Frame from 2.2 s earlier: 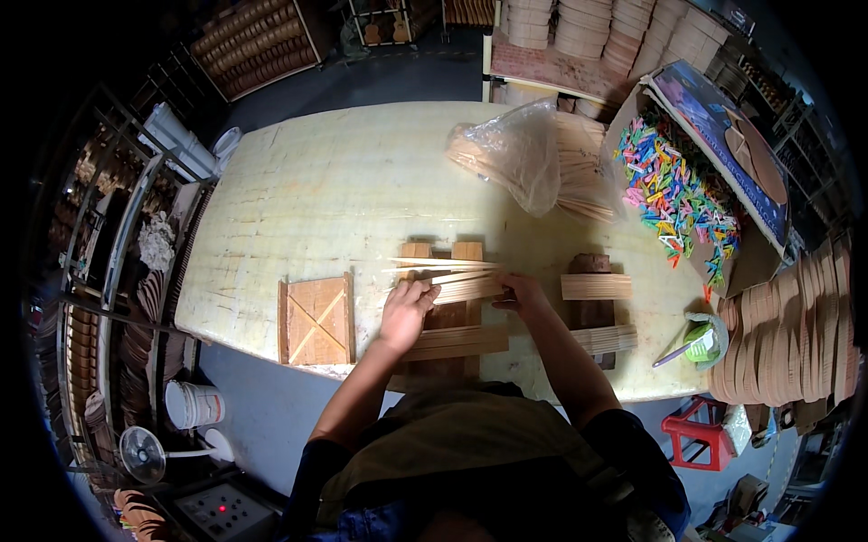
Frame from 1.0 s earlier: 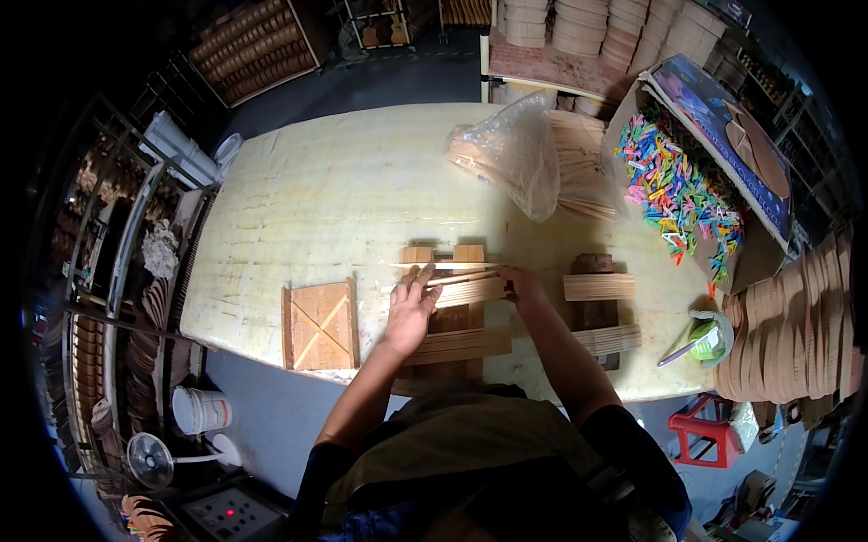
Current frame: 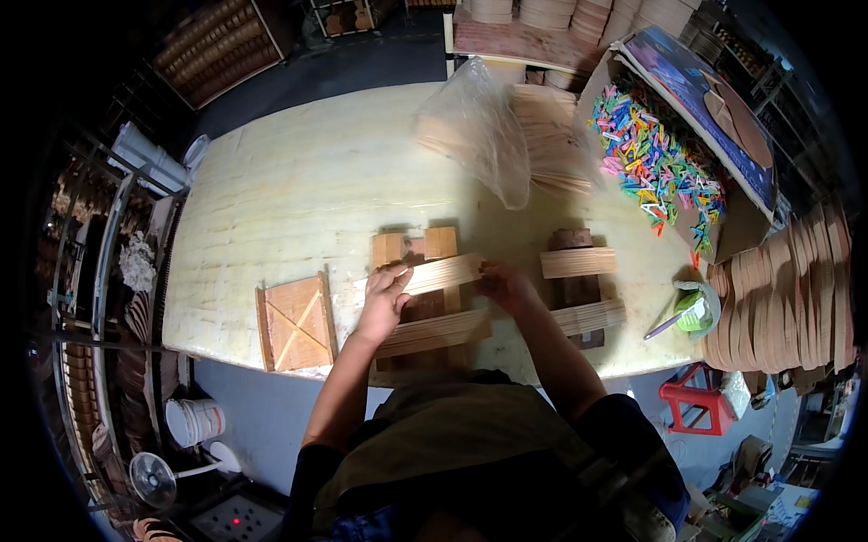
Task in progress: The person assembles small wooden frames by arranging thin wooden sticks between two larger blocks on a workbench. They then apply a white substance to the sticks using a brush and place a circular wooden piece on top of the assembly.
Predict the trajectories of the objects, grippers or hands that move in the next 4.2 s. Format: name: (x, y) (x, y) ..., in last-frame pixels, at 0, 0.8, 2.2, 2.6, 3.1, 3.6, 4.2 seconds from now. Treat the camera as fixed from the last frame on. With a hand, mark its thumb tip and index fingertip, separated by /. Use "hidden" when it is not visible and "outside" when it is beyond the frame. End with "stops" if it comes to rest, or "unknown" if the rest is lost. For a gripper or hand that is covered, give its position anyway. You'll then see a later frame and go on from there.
left hand: (407, 297)/(411, 272) (406, 297)/(411, 273) (338, 254)/(362, 244) (320, 312)/(342, 290) (363, 319)/(344, 292) (426, 352)/(427, 317) (421, 347)/(420, 317)
right hand: (489, 269)/(481, 264) (483, 264)/(476, 256) (489, 235)/(484, 223) (523, 275)/(512, 262) (511, 300)/(520, 274) (447, 361)/(471, 313) (471, 355)/(487, 308)

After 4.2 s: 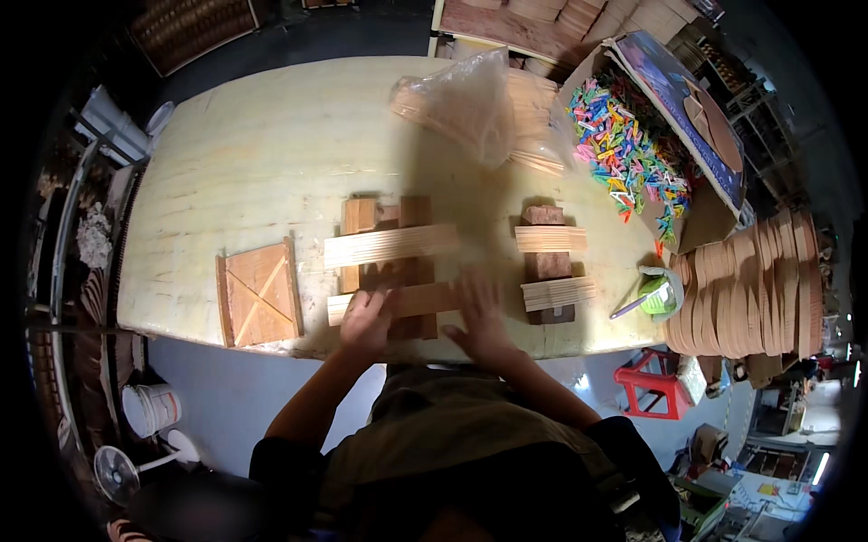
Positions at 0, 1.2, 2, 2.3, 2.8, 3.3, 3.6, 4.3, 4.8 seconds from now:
bundle of long thin wooden sticks: (403, 301) (477, 256) (609, 298) (624, 303) (640, 319) (616, 312) (617, 313) (633, 316) (636, 323)
purple and white toothbrush: (633, 302) (680, 326) (669, 315) (687, 327) (704, 329) (674, 315) (683, 323) (685, 340) (709, 320)
left hand: (391, 318)/(390, 288) (489, 285)/(490, 265) (615, 287)/(622, 302) (633, 291)/(641, 307) (649, 310)/(654, 330) (626, 302)/(633, 322) (624, 302)/(636, 321) (642, 307)/(649, 326) (643, 318)/(646, 337)
right hand: (443, 328)/(460, 280) (664, 335)/(664, 333) (658, 306)/(657, 306) (676, 332)/(669, 331) (683, 336)/(684, 330) (659, 309)/(660, 312) (669, 326)/(664, 328) (669, 343)/(672, 336) (687, 329)/(692, 321)

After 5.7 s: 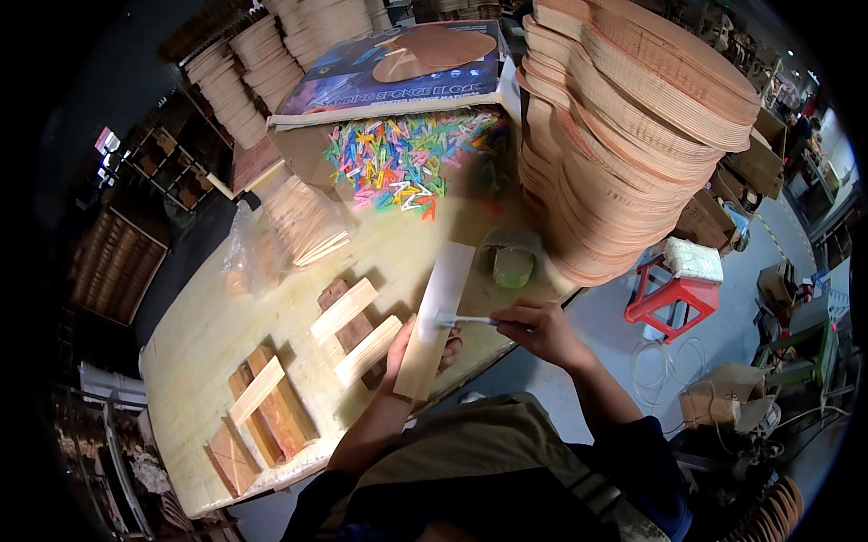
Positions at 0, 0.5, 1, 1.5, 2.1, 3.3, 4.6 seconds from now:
bundle of long thin wooden sticks: (435, 321) (431, 325) (431, 316) (443, 309) (417, 297) (404, 304) (416, 314)
purple and white toothbrush: (481, 320) (535, 265) (512, 273) (501, 278) (450, 335) (535, 265) (474, 271)
left hand: (417, 314)/(452, 319) (417, 318)/(450, 321) (420, 306)/(449, 307) (426, 298)/(460, 301) (397, 288)/(434, 284) (387, 300)/(421, 293) (398, 308)/(439, 309)
right hand: (506, 325)/(499, 317) (542, 270)/(549, 270) (527, 281)/(528, 280) (515, 290)/(514, 277) (473, 337)/(466, 332) (533, 270)/(542, 268) (487, 287)/(486, 273)

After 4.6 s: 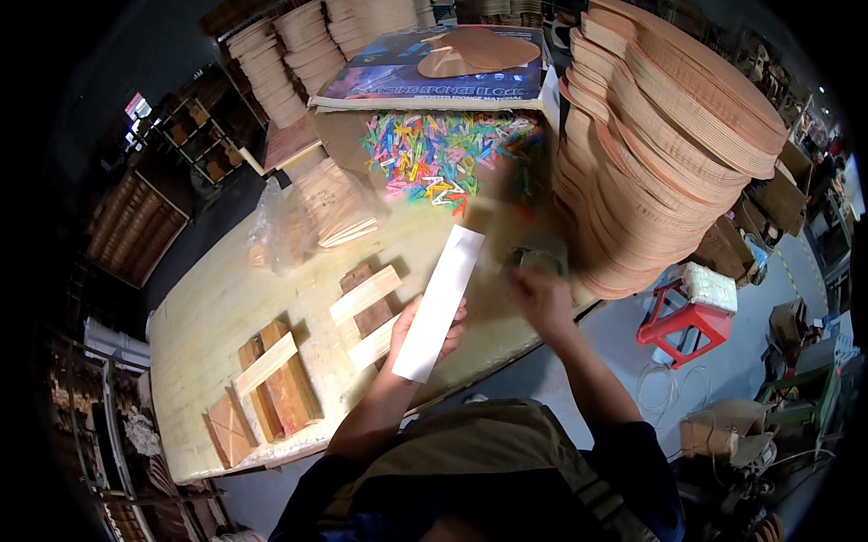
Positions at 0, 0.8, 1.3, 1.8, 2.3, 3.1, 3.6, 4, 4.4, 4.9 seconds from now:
bundle of long thin wooden sticks: (439, 305) (426, 298) (414, 298) (427, 303) (414, 304) (396, 301) (412, 310) (413, 320) (358, 331) (230, 426)
purple and white toothbrush: (500, 270) (458, 305) (433, 367) (459, 291) (462, 290) (441, 350) (487, 260) (476, 251) (481, 244) (445, 272)
left hand: (422, 296)/(462, 302) (409, 291)/(442, 287) (398, 287)/(434, 284) (406, 296)/(445, 294) (394, 301)/(438, 296) (374, 297)/(415, 288) (390, 309)/(434, 305) (392, 322)/(431, 324) (333, 343)/(371, 329) (223, 434)/(226, 419)
right hand: (512, 286)/(511, 272) (475, 327)/(473, 314) (467, 355)/(456, 348) (479, 303)/(474, 291) (483, 302)/(481, 292) (471, 352)/(458, 341) (497, 273)/(500, 263) (494, 268)/(491, 257) (497, 266)/(497, 260) (459, 293)/(455, 290)

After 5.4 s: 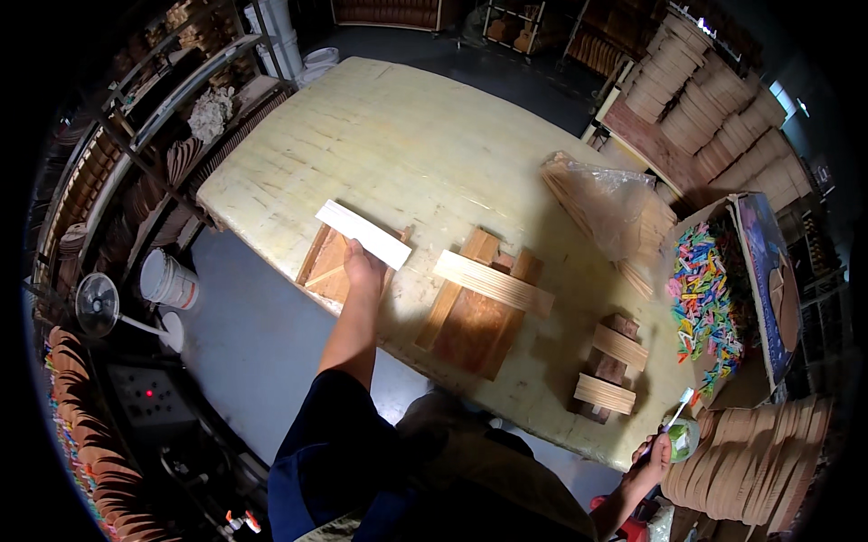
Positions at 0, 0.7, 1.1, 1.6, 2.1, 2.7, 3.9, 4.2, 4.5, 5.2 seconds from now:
bundle of long thin wooden sticks: (492, 283) (492, 283) (492, 283) (493, 282) (506, 281) (608, 395) (646, 427) (641, 419) (646, 433) (634, 430)
purple and white toothbrush: (671, 420) (660, 407) (656, 411) (652, 422) (672, 471) (679, 450) (676, 435) (676, 435) (681, 447) (678, 454)
left hand: (354, 239)/(360, 230) (349, 237)/(357, 241) (352, 239)/(355, 241) (485, 288)/(506, 259) (488, 279)/(503, 265) (607, 393)/(610, 385) (655, 409)/(655, 422) (650, 400)/(649, 416) (649, 420)/(648, 434) (638, 417)/(642, 433)
right hand: (663, 438)/(659, 431) (655, 425)/(649, 421) (651, 428)/(645, 423) (646, 440)/(642, 433) (665, 486)/(663, 484) (675, 458)/(674, 460) (667, 451)/(669, 447) (668, 446)/(673, 443) (671, 461)/(675, 457) (677, 455)/(677, 459)

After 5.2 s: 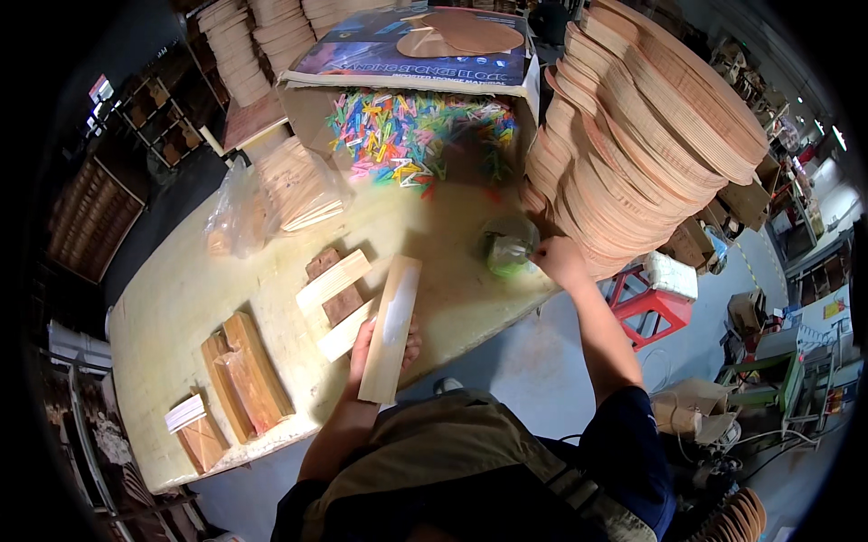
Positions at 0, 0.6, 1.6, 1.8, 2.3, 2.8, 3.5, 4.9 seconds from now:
bundle of long thin wooden sticks: (391, 329) (388, 320) (340, 344) (332, 347) (322, 355) (303, 340) (317, 347) (317, 347)
purple and white toothbrush: (532, 253) (427, 331) (388, 270) (362, 318) (382, 273) (347, 387) (365, 284) (346, 313)
left hand: (377, 319)/(412, 317) (377, 306)/(409, 303) (322, 338)/(361, 335) (315, 343)/(353, 339) (307, 352)/(344, 349) (287, 333)/(322, 323) (294, 339)/(330, 326) (295, 337)/(328, 326)
right hand: (530, 257)/(541, 257) (459, 335)/(453, 324) (408, 287)/(401, 273) (386, 314)/(377, 305) (399, 296)/(395, 284) (375, 372)/(362, 368) (389, 307)/(381, 298) (372, 330)/(362, 322)

